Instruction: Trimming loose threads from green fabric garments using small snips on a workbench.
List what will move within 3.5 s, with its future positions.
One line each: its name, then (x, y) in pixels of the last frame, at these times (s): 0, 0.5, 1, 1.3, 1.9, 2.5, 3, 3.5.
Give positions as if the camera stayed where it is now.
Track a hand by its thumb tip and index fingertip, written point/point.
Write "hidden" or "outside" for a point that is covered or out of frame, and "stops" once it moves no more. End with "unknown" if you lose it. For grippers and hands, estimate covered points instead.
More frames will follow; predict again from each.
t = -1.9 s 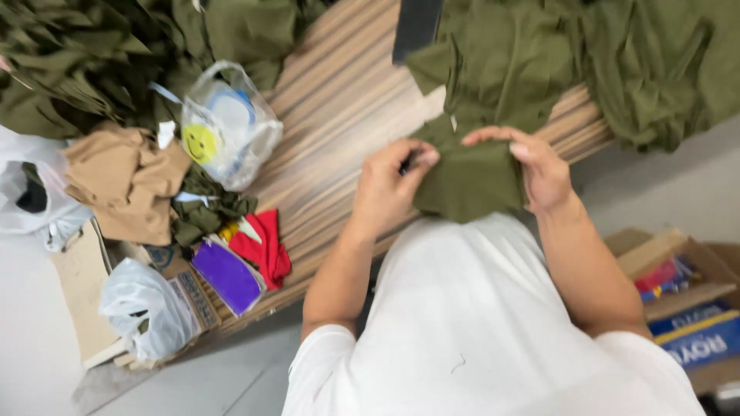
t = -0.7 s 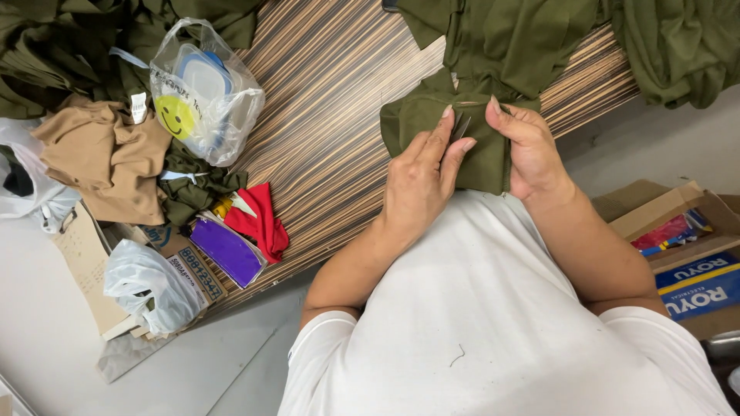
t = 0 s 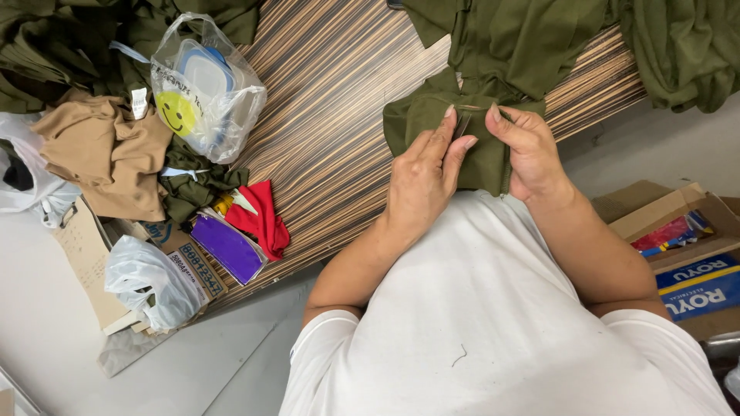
olive green garment: (479, 90) (477, 92) (478, 94) (474, 95) (470, 99) (470, 106) (464, 114) (460, 127)
small thread snips: (460, 128) (454, 133) (441, 141) (444, 140) (387, 131) (393, 132) (358, 148) (394, 134)
left hand: (470, 142)/(456, 110) (470, 141)/(450, 111) (462, 145)/(443, 112) (468, 142)/(449, 112) (406, 123)/(408, 116) (417, 117)/(421, 128) (396, 141)/(400, 126) (418, 130)/(418, 137)
right hand: (491, 112)/(475, 117) (477, 117)/(472, 127) (463, 130)/(460, 134) (461, 136)/(462, 127) (471, 127)/(454, 115) (456, 148)/(448, 130) (456, 151)/(453, 137) (498, 124)/(494, 130)

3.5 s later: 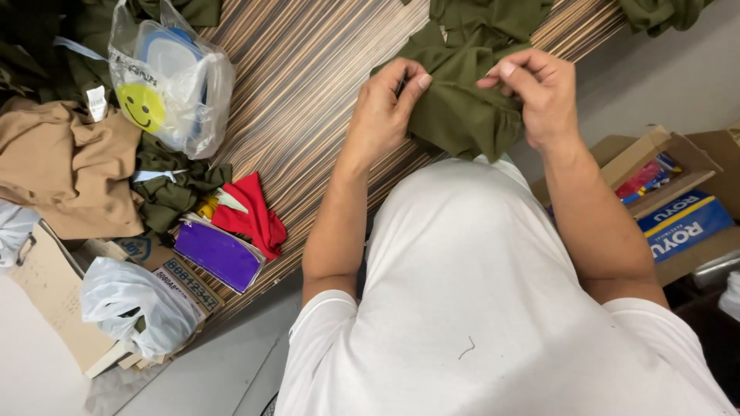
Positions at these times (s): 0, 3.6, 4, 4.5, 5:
olive green garment: (465, 72) (449, 82) (464, 77) (455, 73) (461, 77)
small thread snips: (400, 86) hidden (444, 77) (432, 80) (436, 111)
left hand: (426, 76)/(424, 86) (407, 74)/(407, 55) (449, 80)/(451, 66) (444, 83)/(437, 84) (461, 112)/(458, 112)
right hand: (499, 67)/(496, 74) (620, 214)/(662, 188) (500, 118)/(509, 109) (476, 101)/(473, 91) (492, 101)/(482, 108)

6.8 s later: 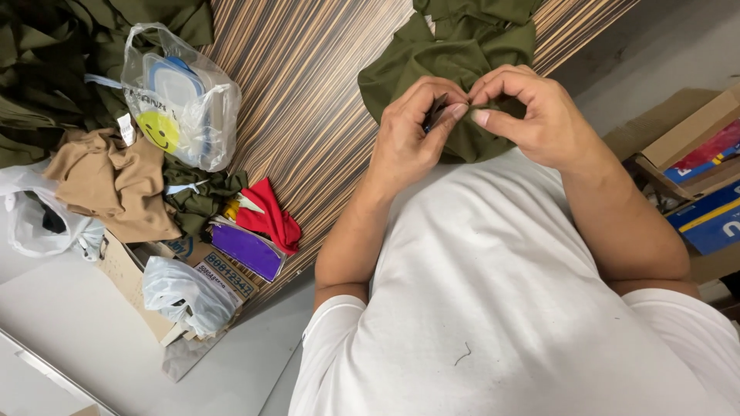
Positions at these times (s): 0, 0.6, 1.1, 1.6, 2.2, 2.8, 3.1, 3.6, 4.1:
small thread snips: (434, 113) (427, 115) (461, 123) (457, 123) (454, 120) (448, 130) (441, 135) (439, 136) (427, 146)
left hand: (462, 107)/(459, 109) (445, 114)/(427, 64) (468, 135)/(456, 95) (462, 134)/(453, 95) (461, 131)/(451, 93) (461, 134)/(449, 102) (457, 137)/(443, 106) (457, 134)/(443, 105) (449, 141)/(428, 114)
right hand: (477, 116)/(476, 109) (479, 107)/(476, 96) (476, 109)/(471, 96) (472, 111)/(469, 95) (470, 110)/(467, 97) (471, 113)/(466, 104) (469, 117)/(467, 108) (462, 123)/(468, 118) (462, 112)/(459, 110)

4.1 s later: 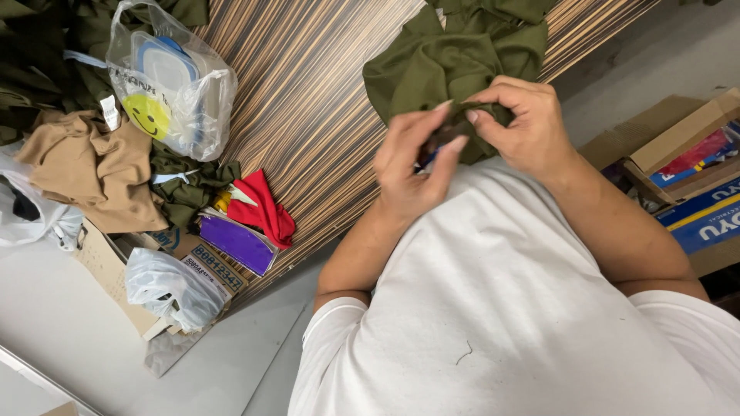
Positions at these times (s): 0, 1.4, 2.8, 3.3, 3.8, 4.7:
small thread snips: (437, 142) (404, 94) (402, 137) (419, 134) (431, 146) (431, 123)
left hand: (460, 138)/(441, 109) (423, 80)/(422, 94) (426, 123)/(422, 104) (412, 134)/(420, 125) (454, 141)/(453, 148) (454, 123)/(449, 118)
right hand: (470, 108)/(467, 105) (454, 126)/(451, 105) (448, 127)/(447, 91) (449, 129)/(445, 98) (443, 147)/(451, 144) (450, 135)/(456, 74)

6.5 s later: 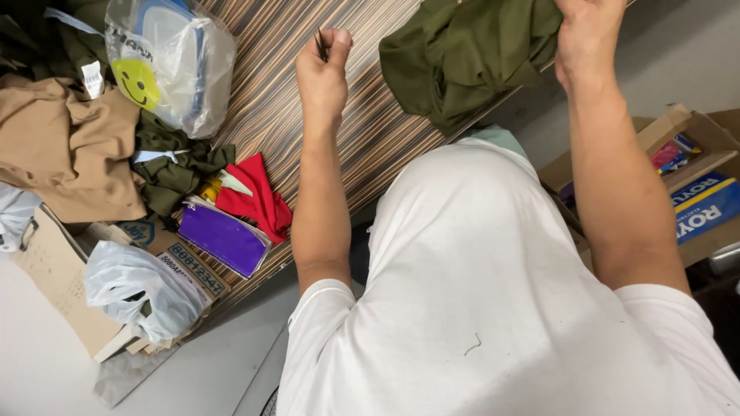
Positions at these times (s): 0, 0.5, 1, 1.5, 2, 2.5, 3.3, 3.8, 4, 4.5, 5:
olive green garment: hidden (466, 46) (476, 45) (440, 42) (440, 42) (444, 25) (429, 54) (430, 55) (435, 42) (457, 51) (457, 41)
small thread snips: (321, 47) (401, 95) (312, 41) hidden hidden hidden (328, 100) (380, 80) (408, 69) (401, 80) (458, 104)
left hand: (349, 33)/(352, 43) (435, 79)/(433, 90) (336, 31)/(340, 25) (477, 170)/(499, 158) (506, 125)/(524, 113) (527, 18)/(512, 10) (348, 102)/(347, 91) (416, 60)/(418, 53) (423, 64)/(426, 62) (424, 70)/(417, 58) (474, 85)/(470, 72)

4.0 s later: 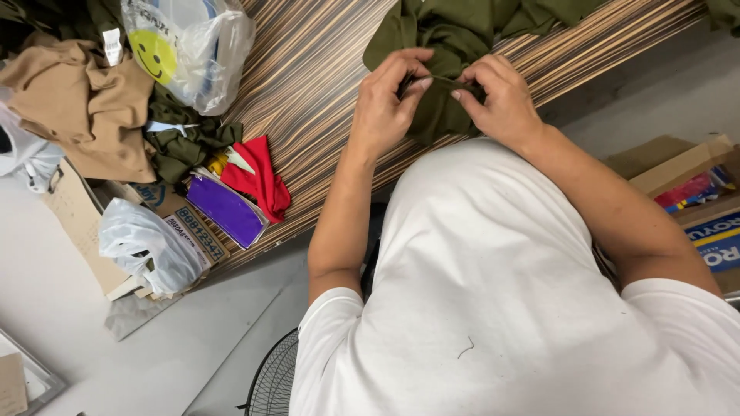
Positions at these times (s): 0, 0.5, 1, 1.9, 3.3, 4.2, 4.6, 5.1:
olive green garment: (439, 58) (454, 75) (453, 69) (453, 69) (451, 67) (453, 75) (451, 59) (442, 59)
small thread snips: (406, 84) (392, 99) (443, 134) (461, 130) (459, 127) (388, 130) (429, 128) (426, 132)
left hand: (423, 81)/(425, 79) (417, 93)/(411, 79) (461, 117)/(459, 104) (471, 140)/(456, 103) (473, 133)/(454, 96) (400, 117)/(397, 94) (455, 122)/(445, 102) (442, 123)/(431, 109)
right hand: (455, 90)/(463, 81) (480, 118)/(476, 107) (476, 118)/(468, 105) (481, 110)/(470, 98) (471, 113)/(461, 108) (464, 117)/(458, 106) (458, 122)/(451, 108) (454, 112)/(447, 98)

